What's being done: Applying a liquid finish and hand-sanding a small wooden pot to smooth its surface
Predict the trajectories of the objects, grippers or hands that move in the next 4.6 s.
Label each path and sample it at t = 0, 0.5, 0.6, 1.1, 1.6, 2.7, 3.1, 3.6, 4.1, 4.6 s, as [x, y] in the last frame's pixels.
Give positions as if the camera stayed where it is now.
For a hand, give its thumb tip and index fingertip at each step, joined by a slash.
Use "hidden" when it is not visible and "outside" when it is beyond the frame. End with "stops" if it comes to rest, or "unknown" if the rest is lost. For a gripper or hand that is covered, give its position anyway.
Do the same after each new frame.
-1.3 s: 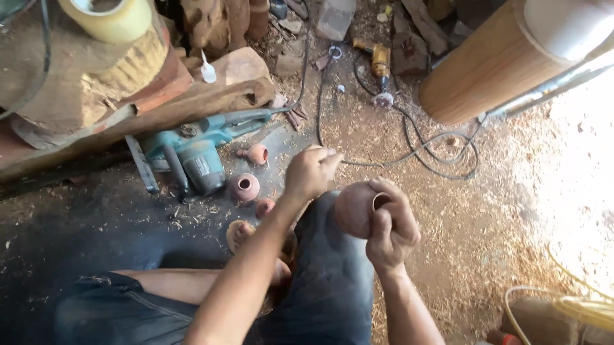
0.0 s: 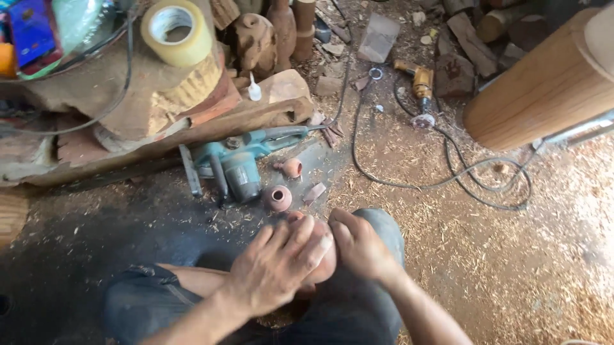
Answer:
large round reddish wooden pot: [317, 255] [276, 221] [280, 217] [295, 226] [276, 238] [290, 257] [292, 264] [264, 180] [292, 155] [304, 182]
left hand: [303, 270]/[324, 235] [264, 241]/[267, 178] [242, 216]/[275, 173] [242, 203]/[287, 178] [241, 269]/[253, 200] [278, 270]/[264, 241] [281, 261]/[279, 267] [234, 150]/[263, 157] [304, 143]/[295, 139] [308, 174]/[307, 169]
right hand: [336, 229]/[336, 236] [372, 242]/[397, 205] [351, 268]/[374, 243] [450, 187]/[457, 167] [287, 283]/[319, 207] [334, 238]/[321, 225] [304, 219]/[288, 222] [282, 184]/[277, 167] [406, 252]/[414, 220] [442, 256]/[457, 238]

